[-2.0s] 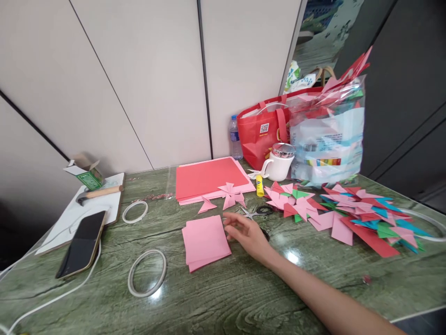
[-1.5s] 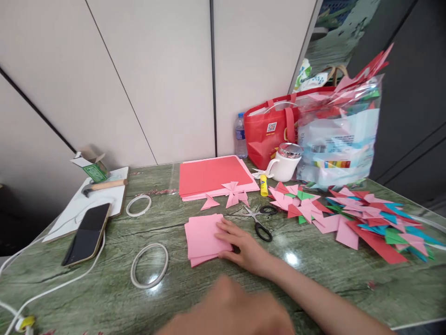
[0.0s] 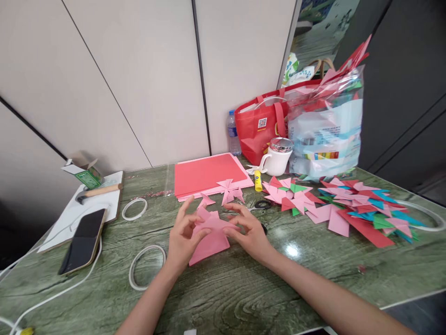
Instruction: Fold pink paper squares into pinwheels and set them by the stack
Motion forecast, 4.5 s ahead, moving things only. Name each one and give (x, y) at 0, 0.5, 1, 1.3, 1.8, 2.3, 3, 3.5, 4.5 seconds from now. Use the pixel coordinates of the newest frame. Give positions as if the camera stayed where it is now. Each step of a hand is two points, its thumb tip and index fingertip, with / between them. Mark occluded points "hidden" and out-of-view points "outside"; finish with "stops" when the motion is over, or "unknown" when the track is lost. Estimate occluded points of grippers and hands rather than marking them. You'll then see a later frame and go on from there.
pink paper square: (213, 222) (217, 226) (218, 225) (217, 228) (218, 230) (218, 231) (218, 230) (218, 230) (215, 228)
left hand: (209, 227)/(204, 226) (208, 228)/(200, 229) (213, 227)/(208, 210) (213, 228)/(211, 217) (210, 226)/(210, 221) (211, 226)/(210, 218) (211, 227)/(209, 220) (211, 226)/(208, 220) (207, 223)/(204, 219)
right hand: (225, 230)/(227, 233) (222, 233)/(219, 230) (223, 233)/(224, 213) (223, 233)/(221, 222) (223, 233)/(220, 222) (223, 233)/(219, 222) (223, 233)/(220, 222) (224, 233)/(220, 221) (226, 222)/(225, 220)

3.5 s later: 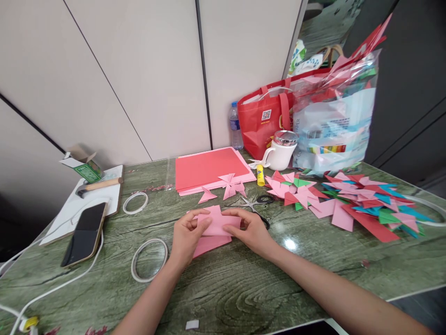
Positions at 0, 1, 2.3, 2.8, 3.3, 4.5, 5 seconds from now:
pink paper square: (220, 224) (217, 222) (217, 222) (218, 224) (224, 234) (224, 228) (224, 227)
left hand: (212, 220)/(209, 214) (208, 217)/(205, 213) (208, 217)/(205, 211) (210, 217)/(206, 214) (217, 225)/(215, 220) (227, 231)/(225, 233) (223, 228)/(220, 229)
right hand: (225, 227)/(222, 215) (228, 216)/(227, 214) (229, 217)/(228, 214) (227, 217)/(230, 219) (224, 224)/(225, 227) (229, 218)/(231, 222) (229, 218)/(231, 223)

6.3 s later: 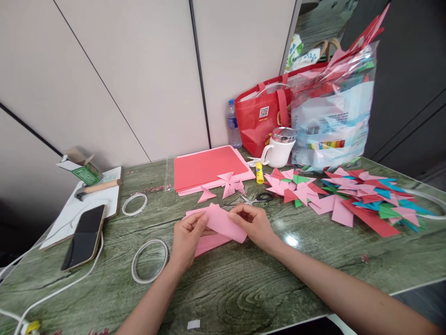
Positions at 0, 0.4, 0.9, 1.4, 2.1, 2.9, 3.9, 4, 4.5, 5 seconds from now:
left hand: (211, 218)/(214, 214) (211, 218)/(211, 209) (219, 227)/(219, 229) (216, 224)/(222, 221) (219, 228)/(227, 220) (215, 225)/(220, 216) (209, 220)/(211, 211) (210, 220)/(211, 211) (213, 223)/(215, 214) (209, 220)/(209, 212)
right hand: (229, 216)/(231, 220) (227, 219)/(229, 223) (224, 225)/(225, 225) (226, 220)/(228, 216) (226, 221)/(227, 219) (222, 230)/(230, 224) (228, 215)/(232, 216) (228, 215)/(234, 218) (222, 234)/(225, 223) (226, 219)/(226, 213)

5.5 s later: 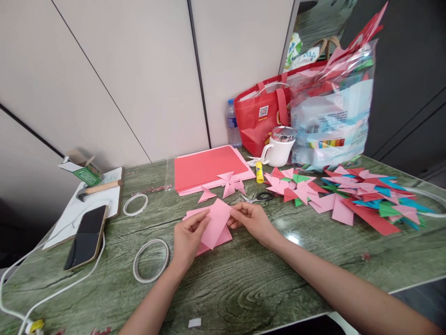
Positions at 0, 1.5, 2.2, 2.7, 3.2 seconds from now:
left hand: (210, 219)/(210, 211) (217, 223)/(217, 214) (217, 223)/(216, 223) (210, 221)/(208, 214) (207, 214)/(217, 209)
right hand: (229, 212)/(230, 215) (227, 218)/(229, 214) (226, 223)/(225, 217) (235, 224)/(225, 197) (228, 220)/(225, 220)

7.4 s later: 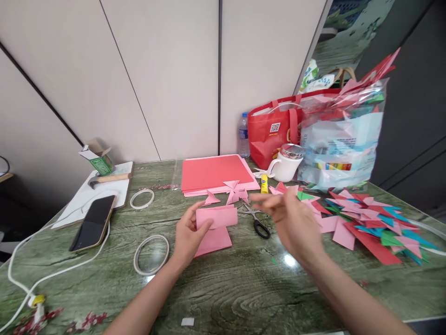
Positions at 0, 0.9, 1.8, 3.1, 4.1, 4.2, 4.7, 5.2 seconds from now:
pink paper square: (217, 217) (224, 228) (227, 233) stops
left hand: (213, 221)/(205, 202) (223, 229)/(218, 216) (225, 226)/(222, 222) (219, 224)/(219, 221) stops

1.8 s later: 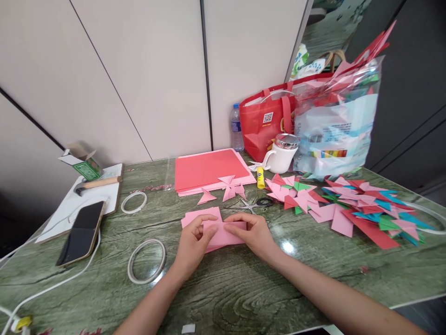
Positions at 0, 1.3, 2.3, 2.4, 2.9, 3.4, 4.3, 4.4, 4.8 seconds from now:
right hand: (225, 226)/(225, 224) (227, 225)/(227, 217) (227, 224)/(230, 216) (227, 224)/(230, 216) (229, 222)/(231, 216) (229, 222)/(230, 218) (227, 224)/(225, 226) stops

